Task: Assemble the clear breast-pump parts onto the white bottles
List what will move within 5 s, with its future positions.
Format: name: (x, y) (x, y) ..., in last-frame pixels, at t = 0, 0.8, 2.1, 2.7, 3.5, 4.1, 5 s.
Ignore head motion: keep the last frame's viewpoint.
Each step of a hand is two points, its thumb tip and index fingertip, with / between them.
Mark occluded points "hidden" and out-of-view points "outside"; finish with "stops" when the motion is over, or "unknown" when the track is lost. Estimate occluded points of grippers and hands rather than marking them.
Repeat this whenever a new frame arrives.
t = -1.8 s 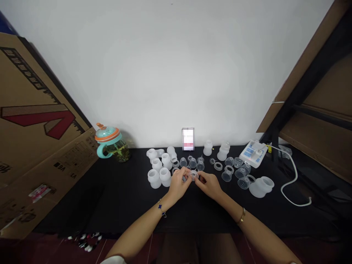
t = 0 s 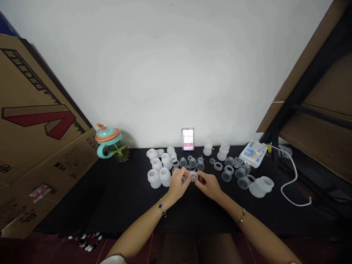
left hand: (190, 174)/(188, 178) (191, 175)/(190, 176) (191, 176)/(191, 174) (191, 176)/(191, 175) (191, 177)/(191, 175) (191, 176)/(192, 174) (192, 175)/(195, 170)

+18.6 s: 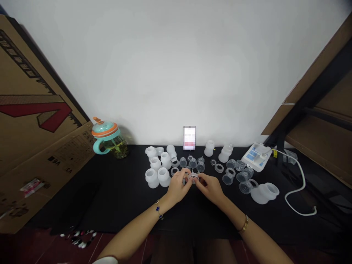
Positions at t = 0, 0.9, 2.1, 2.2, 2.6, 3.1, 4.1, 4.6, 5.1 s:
right hand: (195, 179)/(196, 181) (196, 180)/(194, 181) (197, 180)/(196, 182) (196, 180)/(196, 181) (196, 180)/(194, 179) (196, 179)/(195, 178) (200, 172)/(196, 173) (201, 175)/(197, 165) (193, 182)/(192, 170)

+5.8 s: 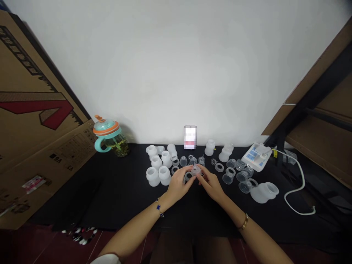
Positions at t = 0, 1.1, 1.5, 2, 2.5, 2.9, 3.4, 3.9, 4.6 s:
right hand: (197, 174)/(195, 165) (196, 176)/(194, 168) (197, 175)/(195, 172) (197, 176)/(195, 174) (197, 176)/(196, 172) (198, 174)/(195, 170) (198, 175)/(193, 173) (194, 179)/(193, 170) (197, 174)/(197, 167)

